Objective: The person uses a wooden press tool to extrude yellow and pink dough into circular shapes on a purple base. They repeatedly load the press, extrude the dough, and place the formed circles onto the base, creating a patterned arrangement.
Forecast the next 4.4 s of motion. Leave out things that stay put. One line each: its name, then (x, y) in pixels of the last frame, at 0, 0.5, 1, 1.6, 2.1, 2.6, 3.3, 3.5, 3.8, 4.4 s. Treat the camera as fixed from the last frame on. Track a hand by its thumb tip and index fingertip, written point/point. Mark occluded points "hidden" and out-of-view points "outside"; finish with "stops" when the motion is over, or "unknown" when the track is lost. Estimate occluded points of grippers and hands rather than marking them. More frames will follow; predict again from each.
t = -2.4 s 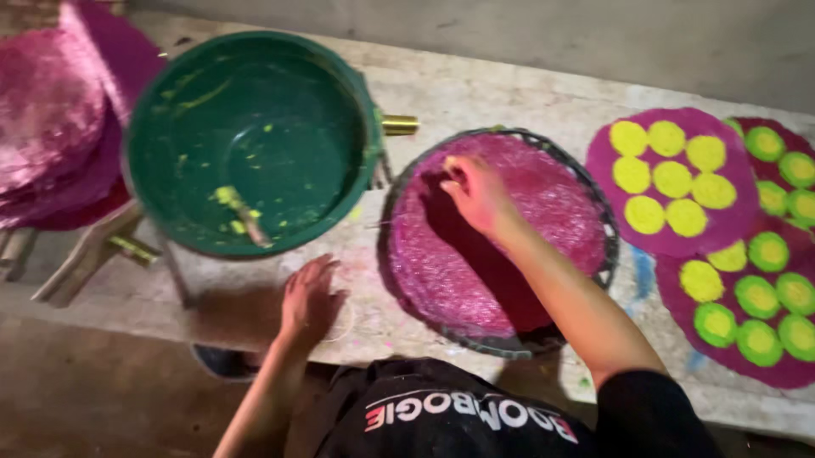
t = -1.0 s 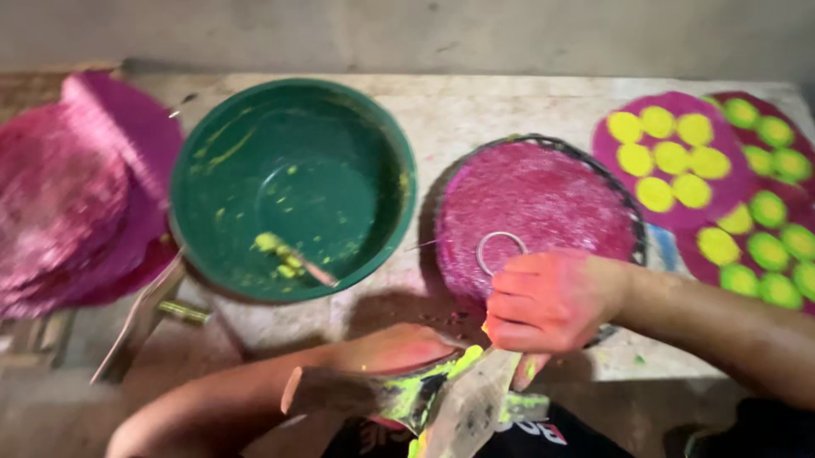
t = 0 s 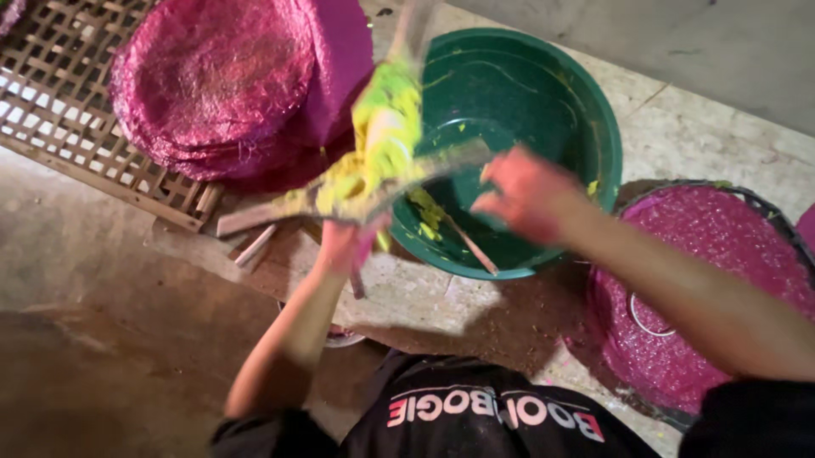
wooden dough press with brass cylinder: (363, 178) (368, 148) (380, 147) (377, 128) (470, 193) (494, 182) (497, 166) (525, 183) (498, 174) (521, 158)
wooden scraping stick: (461, 235) (461, 215) (466, 208) (463, 223) (547, 215) (609, 233) (607, 263) (646, 225) (637, 241) (621, 211)
left hand: (389, 214)/(379, 179) (397, 164)/(382, 146) (405, 163)/(393, 146) (408, 145)/(396, 133) (477, 207)/(470, 128) (478, 177)/(497, 146) (548, 194)/(530, 134) (572, 217)/(553, 150) (518, 193)/(507, 123) (549, 184)/(521, 126)
right hand: (484, 209)/(491, 182) (508, 231)/(482, 212) (520, 221)/(490, 208) (508, 243)/(475, 227) (584, 233)/(562, 211) (674, 304)/(629, 228) (648, 311)/(615, 306) (669, 282)/(629, 297) (659, 302)/(638, 294) (631, 263)/(624, 230)

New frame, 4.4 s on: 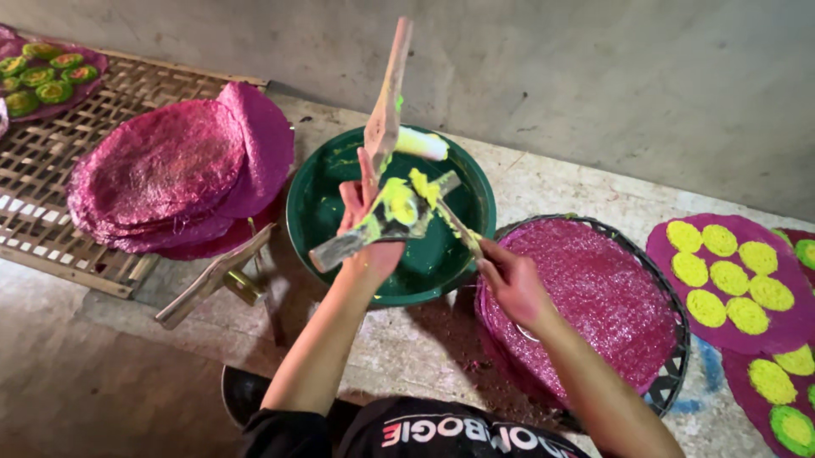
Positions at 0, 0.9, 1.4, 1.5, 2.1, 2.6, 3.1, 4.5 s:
wooden dough press with brass cylinder: (395, 198) (416, 227) (357, 246) (356, 249) (395, 205) (452, 218) (397, 203) (438, 219)
wooden scraping stick: (456, 223) (458, 237) (485, 175) (481, 175) (477, 202) (493, 196) (541, 200) (496, 219)
left hand: (406, 209)/(372, 168) (422, 239)/(394, 176) (358, 289)/(369, 255) (356, 299)/(370, 269) (433, 243)/(431, 219) (468, 265)/(456, 195) (414, 216)/(415, 184) (451, 239)/(421, 172)
right hand: (477, 263)/(472, 242) (490, 249)/(482, 243) (582, 199)/(543, 165) (567, 194)/(529, 161) (488, 236)/(491, 215) (511, 232)/(508, 200) (561, 244)/(538, 222) (521, 253)/(520, 235)

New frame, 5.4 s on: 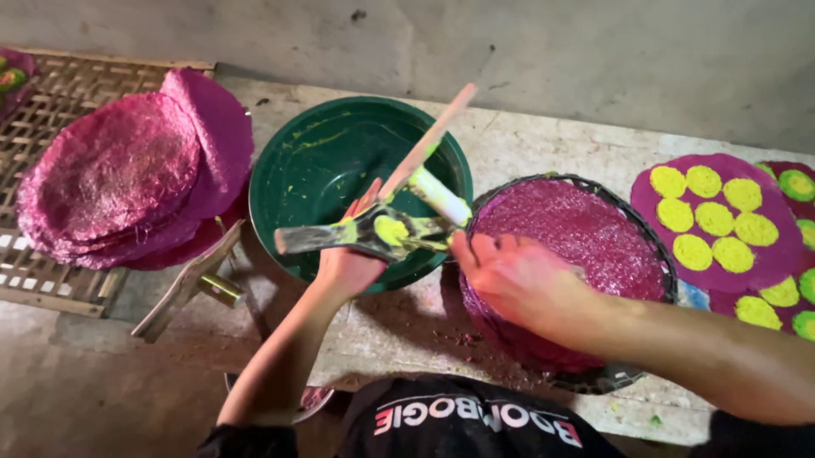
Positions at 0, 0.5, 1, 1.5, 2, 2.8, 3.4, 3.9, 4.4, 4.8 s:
wooden dough press with brass cylinder: (390, 226) (373, 200) (370, 190) (395, 208) (384, 220) (346, 250) (522, 316) (609, 270) (588, 259) (574, 261)
wooden scraping stick: (439, 242) (422, 249) (447, 212) (443, 238) (435, 226) (423, 186) (437, 202) stops
left hand: (395, 229)/(375, 182) (387, 214)/(370, 172) (404, 213)/(363, 160) (404, 214)/(383, 158) (384, 226)/(375, 187) (373, 291)/(384, 258) (511, 335)/(529, 299) (584, 302)/(604, 245) (500, 193)/(516, 191) (489, 205)/(502, 203)
right hand: (497, 272)/(471, 233) (462, 265)/(445, 239) (474, 267)/(464, 239) (472, 260)/(456, 239) (473, 238)/(463, 239) (429, 214)/(416, 208) (587, 353)/(584, 317) (701, 301)/(619, 305) (646, 274)/(625, 312) (619, 274)/(623, 317)

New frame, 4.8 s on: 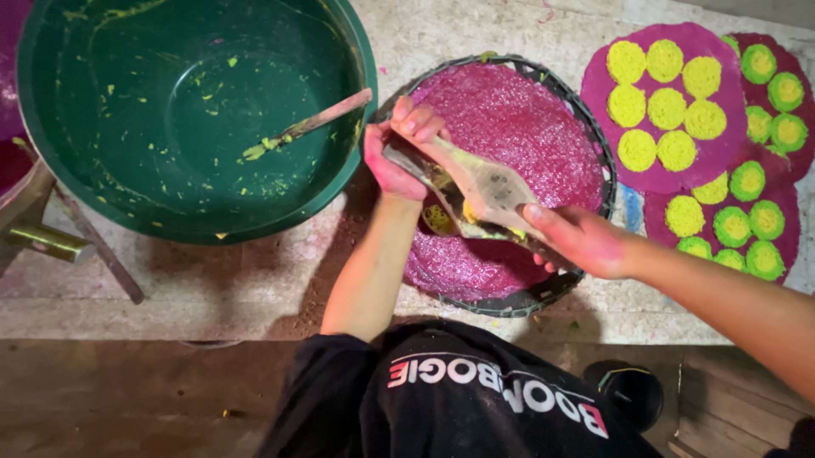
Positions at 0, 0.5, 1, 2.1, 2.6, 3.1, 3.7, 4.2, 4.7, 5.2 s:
wooden dough press with brass cylinder: (484, 195) (472, 182) (468, 166) (615, 225) (623, 231) (614, 232) (468, 175) (463, 175) (458, 178) (467, 171)
small white ring mold: (442, 214) (442, 214) (442, 214) (437, 206) (438, 146) (429, 176) (430, 198) stops
round black basket tray lined with purple mat: (499, 182) (499, 182) (499, 182) (499, 182) (479, 184) (489, 199) stops
left hand: (379, 123)/(395, 120) (365, 97)/(387, 109) (368, 86)/(386, 96) (438, 238)/(437, 162) (368, 153)/(368, 102) (416, 205)/(417, 201) (375, 87)/(393, 106) (373, 111)/(384, 129) (369, 101)/(384, 126) (470, 240)/(490, 182)
right hand: (532, 208)/(532, 249) (510, 210)/(506, 230) (513, 192)/(516, 227) (644, 282)/(597, 242) (661, 308)/(599, 249) (647, 293)/(582, 247) (514, 182)/(508, 224) (500, 185)/(520, 212) (495, 186)/(500, 204) (566, 247)/(586, 203)

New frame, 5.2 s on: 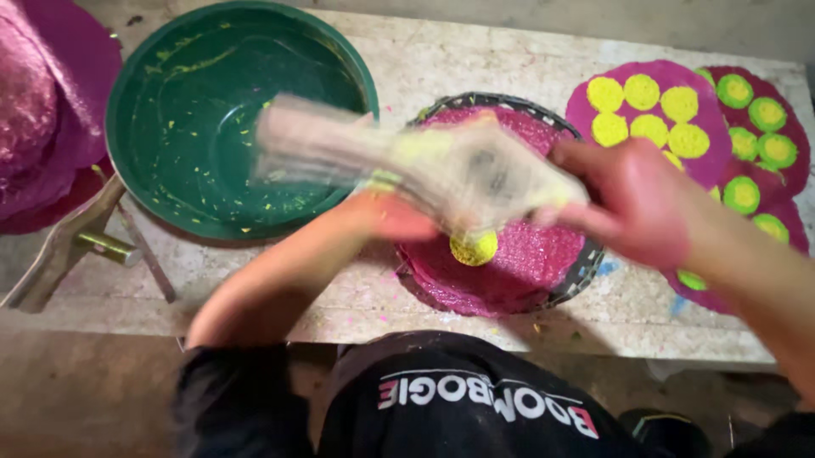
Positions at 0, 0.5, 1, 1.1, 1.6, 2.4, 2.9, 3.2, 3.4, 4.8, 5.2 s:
wooden dough press with brass cylinder: (465, 172) (383, 432) (146, 281) (160, 231) (86, 181) (157, 161) (143, 155) (78, 135) (71, 146) (114, 134) (111, 126)
wooden scraping stick: (331, 151) (331, 151) (331, 151) (331, 151) (305, 137) (179, 181) (151, 154) (156, 154) (140, 166) (160, 201) (172, 152)
left hand: (470, 230)/(485, 182) (330, 437)/(373, 384) (115, 315)/(178, 298) (181, 282)/(212, 261) (115, 218)/(118, 178) (149, 161)/(114, 95) (68, 128)/(80, 90) (24, 111)/(62, 75) (25, 124)/(71, 94) (152, 166)/(131, 112) (121, 136)/(98, 104)
right hand: (547, 227)/(567, 197) (436, 445)/(455, 392) (282, 159)/(269, 170) (251, 132)/(211, 108) (349, 164)/(351, 158) (235, 202)/(212, 175) (203, 197)/(207, 212) (209, 212)/(204, 199) (189, 211)/(191, 191) (201, 222)/(199, 249) (206, 195)/(209, 168)

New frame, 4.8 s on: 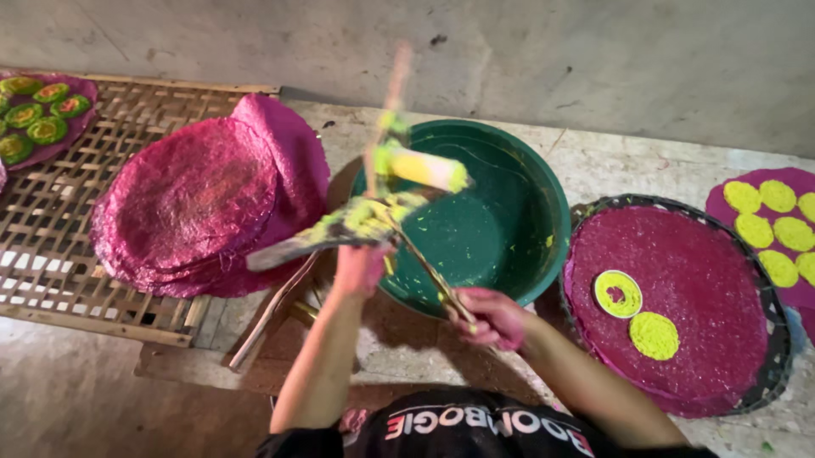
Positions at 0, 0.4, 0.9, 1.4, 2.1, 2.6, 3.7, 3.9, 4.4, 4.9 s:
wooden dough press with brass cylinder: (369, 214) (378, 209) (384, 206) (386, 210) (350, 235) (382, 197) (377, 223) (398, 220) (404, 207) (370, 232)
wooden scraping stick: (430, 271) (439, 231) (421, 258) (466, 234) (486, 155) (457, 175) (495, 202) (492, 186) (478, 178) (497, 208)
left hand: (396, 240)/(381, 196) (385, 217)/(370, 192) (392, 207)/(371, 163) (380, 201)/(358, 153) (359, 281)/(366, 242) (424, 226)/(420, 198) (359, 186)/(382, 174) (391, 206)/(388, 160) (374, 174)/(401, 154) (373, 256)/(393, 202)
right hand: (459, 289)/(453, 313) (461, 266)/(459, 244) (458, 289)/(452, 268) (521, 258)/(503, 248) (574, 187)/(546, 155) (474, 219)/(471, 205) (539, 233)/(523, 241) (532, 227)/(516, 220) (510, 217)/(508, 195) (560, 231)/(547, 215)

